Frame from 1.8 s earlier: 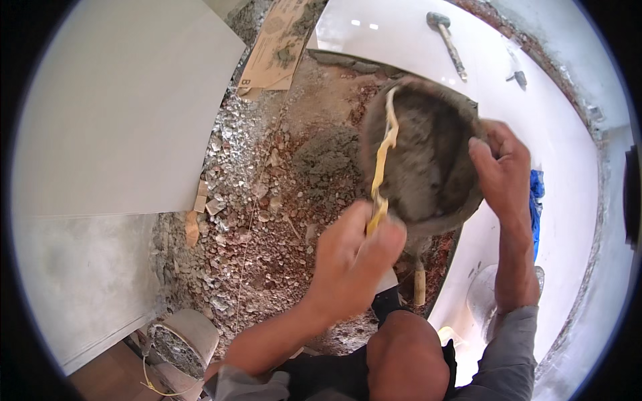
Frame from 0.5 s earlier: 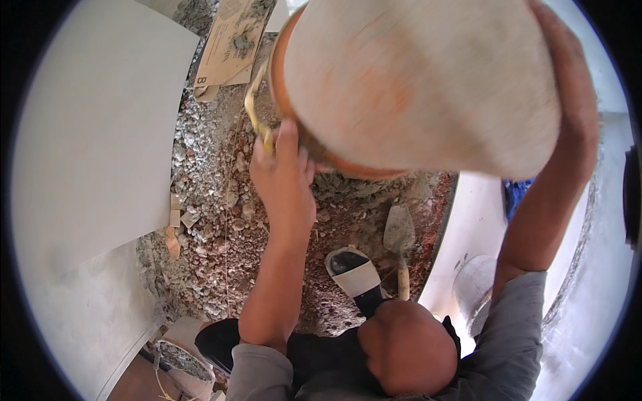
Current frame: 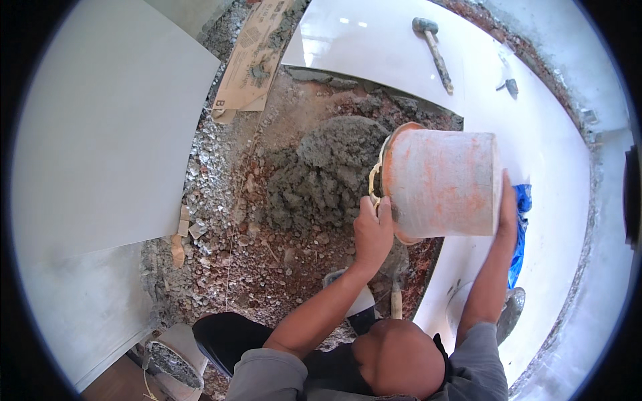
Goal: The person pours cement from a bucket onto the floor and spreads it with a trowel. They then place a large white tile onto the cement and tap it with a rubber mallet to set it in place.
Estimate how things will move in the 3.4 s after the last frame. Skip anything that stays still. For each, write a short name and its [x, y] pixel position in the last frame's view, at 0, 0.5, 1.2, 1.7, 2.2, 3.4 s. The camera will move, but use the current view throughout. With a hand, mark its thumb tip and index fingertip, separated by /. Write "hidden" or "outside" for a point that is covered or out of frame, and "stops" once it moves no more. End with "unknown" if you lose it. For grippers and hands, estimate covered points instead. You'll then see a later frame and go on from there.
white bucket with orange patches and yellow handle: [439, 183] [471, 190] outside outside hidden hidden
steel trowel with wooden handle: [397, 271] [397, 271] [397, 271] [397, 271] [397, 271] [424, 154]
left hand: [387, 198]/[381, 207] [407, 211]/[397, 211] unknown
right hand: [505, 169]/[490, 169] [516, 187]/[504, 181] [158, 376]/[162, 349] [152, 323]/[168, 310] [427, 263]/[439, 258] [438, 174]/[448, 182]

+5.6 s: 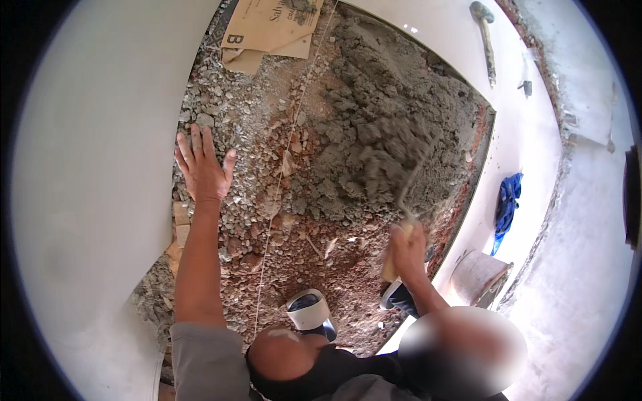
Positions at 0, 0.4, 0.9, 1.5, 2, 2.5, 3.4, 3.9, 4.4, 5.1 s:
steel trowel with wooden handle: [413, 188] [378, 119] [462, 177] [375, 65] [355, 59] [410, 151] [348, 122] [436, 182] [344, 192] [339, 147]
right hand: [398, 228]/[405, 223] [372, 161]/[389, 160] [444, 204]/[438, 203] [367, 96]/[383, 102] [377, 91]/[390, 91] [420, 198]/[422, 192] [369, 172]/[383, 160] [421, 224]/[423, 224] [350, 245]/[363, 232] [374, 188]/[380, 177]

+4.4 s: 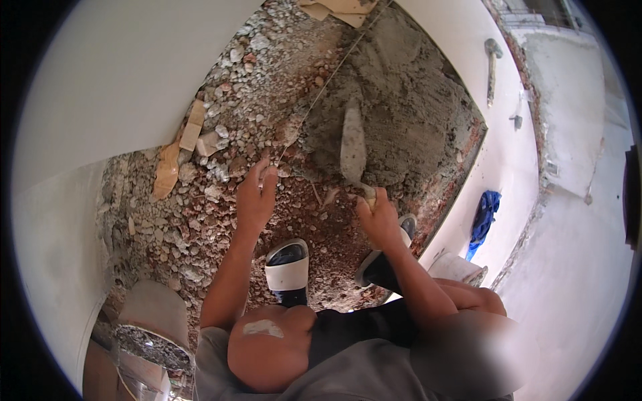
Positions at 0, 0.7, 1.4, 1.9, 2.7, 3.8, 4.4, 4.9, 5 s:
off-white bucket with yellow handle: [154, 329] [154, 329] [154, 329] [154, 329] [154, 329] [154, 329] [154, 342] [357, 390] [418, 358]
steel trowel with wooden handle: [353, 152] [362, 108] [463, 130] [467, 134] [362, 206] [295, 259] stops
left hand: [274, 171]/[266, 160] [274, 170]/[265, 161] [228, 176]/[217, 164] [204, 258]/[190, 250] [189, 372]/[188, 370] [131, 381]/[130, 373] outside outside [422, 399]/[412, 385]
right hand: [351, 202]/[363, 194] [388, 145]/[392, 141] [461, 150]/[465, 152] [478, 156]/[475, 158] [406, 217]/[408, 201] [211, 285]/[216, 266] [155, 310]/[161, 301] [366, 323]/[370, 283] [453, 295]/[455, 266]

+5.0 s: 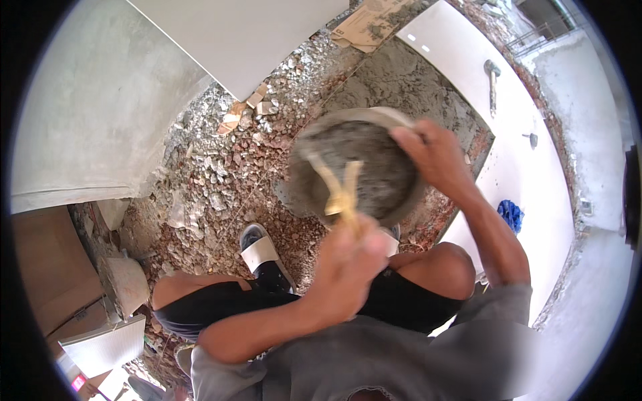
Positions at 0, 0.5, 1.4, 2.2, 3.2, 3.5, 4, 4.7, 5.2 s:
off-white bucket with yellow handle: [357, 168] [416, 171] [513, 129] [475, 144] [195, 192] [141, 241] [157, 251] stops
steel trowel with wooden handle: [304, 204] [304, 204] [304, 204] [304, 204] [304, 204] [304, 204] [303, 206] [448, 164] [464, 145]
left hand: [363, 229]/[363, 247] [359, 165]/[366, 177] [452, 94]/[451, 100] [451, 108]/[444, 113] [147, 204]/[137, 199] [163, 273]/[162, 267] [172, 252]/[162, 246] [162, 203]/[144, 190] [232, 117]/[230, 98]
right hand: [391, 130]/[408, 140] [371, 177]/[371, 175] [583, 159]/[573, 152] [514, 170]/[504, 165] [372, 175]/[350, 176] [347, 215]/[350, 204] [340, 233]/[345, 222] [458, 192]/[466, 198] [471, 166]/[472, 179]

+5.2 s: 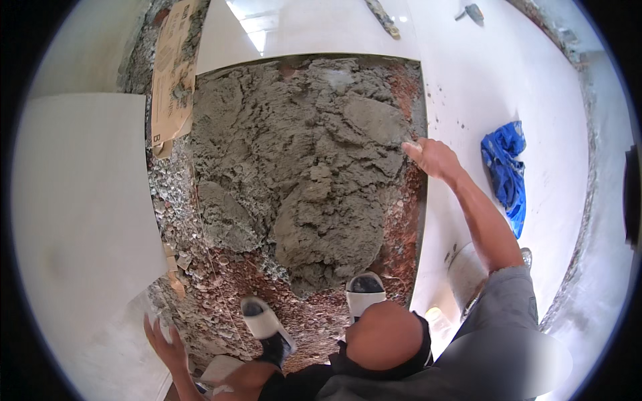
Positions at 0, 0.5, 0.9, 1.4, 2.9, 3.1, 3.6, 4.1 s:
steel trowel with wooden handle: [379, 123] [330, 253] [351, 170] [369, 159] [392, 89] [402, 93] [397, 89] [395, 95]
left hand: [169, 327]/[156, 319] [172, 176]/[157, 168] [171, 132]/[157, 127] [172, 118]/[160, 113] [179, 124]/[164, 115] [179, 123]/[165, 115] unknown
right hand: [406, 147]/[423, 152] [367, 271]/[393, 263] [384, 200]/[413, 205] [395, 190]/[419, 197] [400, 126]/[416, 145] [418, 122]/[422, 151] [417, 118]/[436, 138] [407, 119]/[402, 142]

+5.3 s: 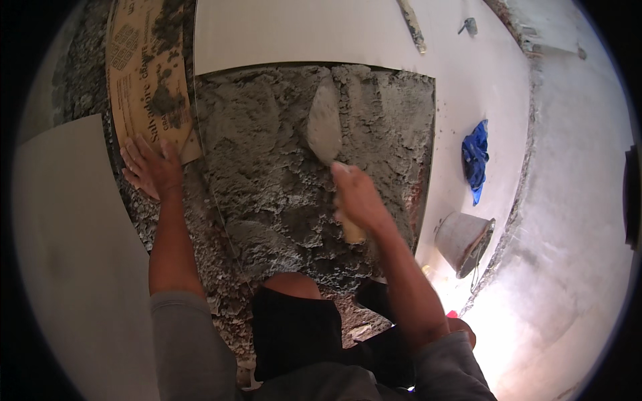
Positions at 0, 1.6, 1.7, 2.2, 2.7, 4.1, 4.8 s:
steel trowel with wooden handle: [325, 126] [407, 111] [417, 119] [400, 246] [397, 233] [419, 170] [418, 214]
left hand: [163, 140]/[136, 132] [161, 142]/[133, 134] [159, 143]/[133, 135] [151, 137]/[125, 132] [147, 133]/[120, 130] [155, 138]/[130, 131] [151, 138]/[125, 130]
right hand: [342, 167]/[340, 184] [416, 141]/[427, 148] [428, 147]/[434, 156] [406, 288]/[414, 284] [399, 266]/[399, 271] [419, 189]/[415, 197] [424, 234]/[418, 246]

